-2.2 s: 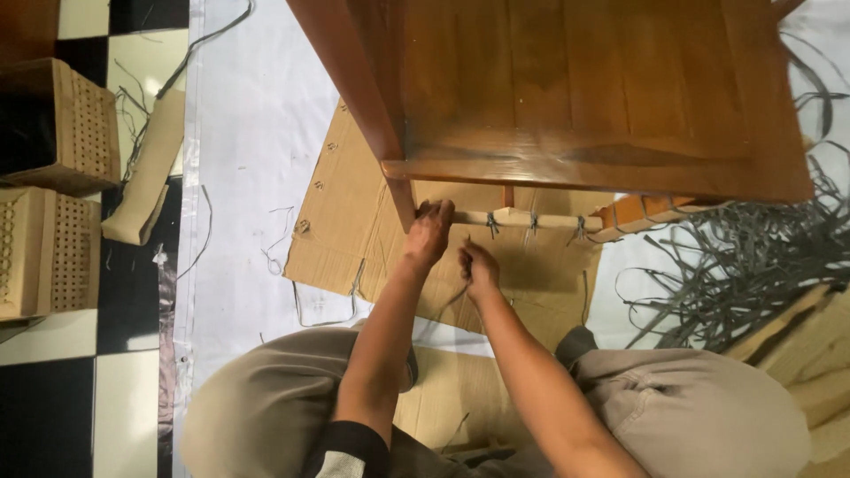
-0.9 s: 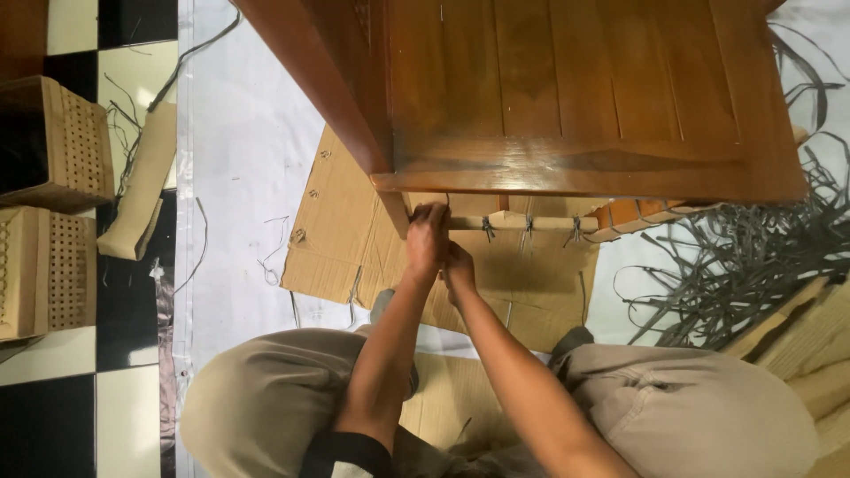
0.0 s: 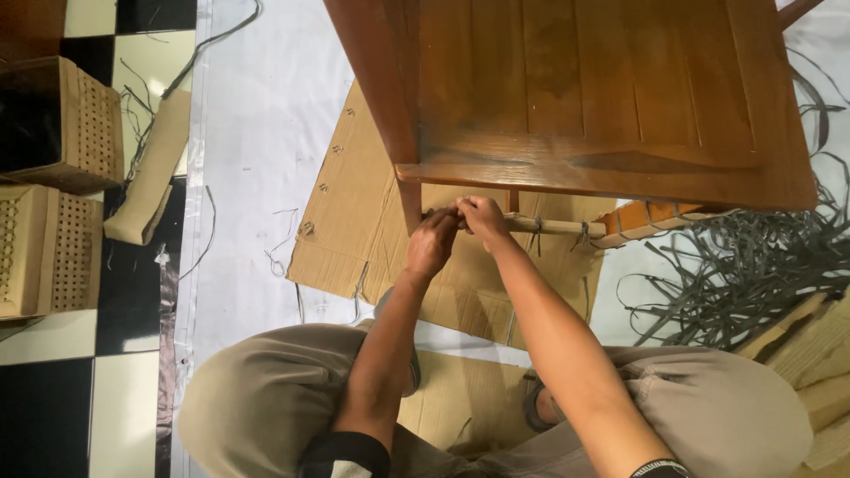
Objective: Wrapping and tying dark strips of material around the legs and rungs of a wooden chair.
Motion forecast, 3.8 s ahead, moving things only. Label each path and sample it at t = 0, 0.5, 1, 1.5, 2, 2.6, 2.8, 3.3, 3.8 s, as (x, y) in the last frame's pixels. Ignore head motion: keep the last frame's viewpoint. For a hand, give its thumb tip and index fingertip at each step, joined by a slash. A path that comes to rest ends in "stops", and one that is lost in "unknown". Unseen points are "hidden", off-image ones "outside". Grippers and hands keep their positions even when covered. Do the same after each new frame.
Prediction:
dark tying strip: (458, 215) (455, 217) (450, 209) (446, 218) (453, 238) stops
left hand: (459, 224)/(461, 226) (455, 225)/(454, 221) (453, 222)/(451, 217) (454, 221)/(450, 219) (452, 241)/(451, 239) (448, 240)/(447, 239) (450, 242)/(449, 239) (447, 248)/(442, 238) (447, 255)/(446, 256)
right hand: (456, 199)/(455, 210) (478, 217)/(463, 236) (453, 234)/(467, 215) (453, 236)/(446, 239) (455, 246)/(449, 250) (461, 241)/(459, 244) (455, 227)/(455, 234) (452, 231)/(453, 235) (456, 225)/(459, 223)

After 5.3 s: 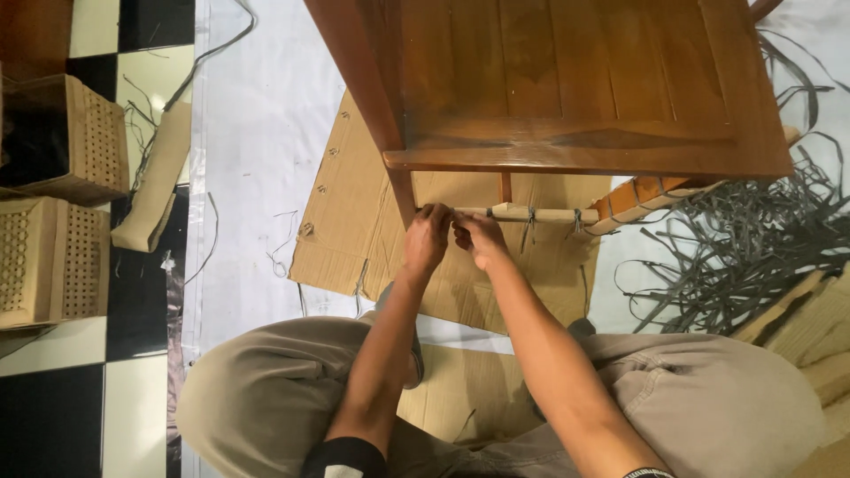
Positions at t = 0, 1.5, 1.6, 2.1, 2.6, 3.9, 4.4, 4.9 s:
right hand: (453, 213)/(454, 217) (463, 219)/(469, 221) (462, 220)/(469, 221) (459, 224)/(456, 224) (459, 220)/(458, 223) (457, 235)/(457, 232) (460, 215)/(462, 214) (456, 222)/(455, 217)

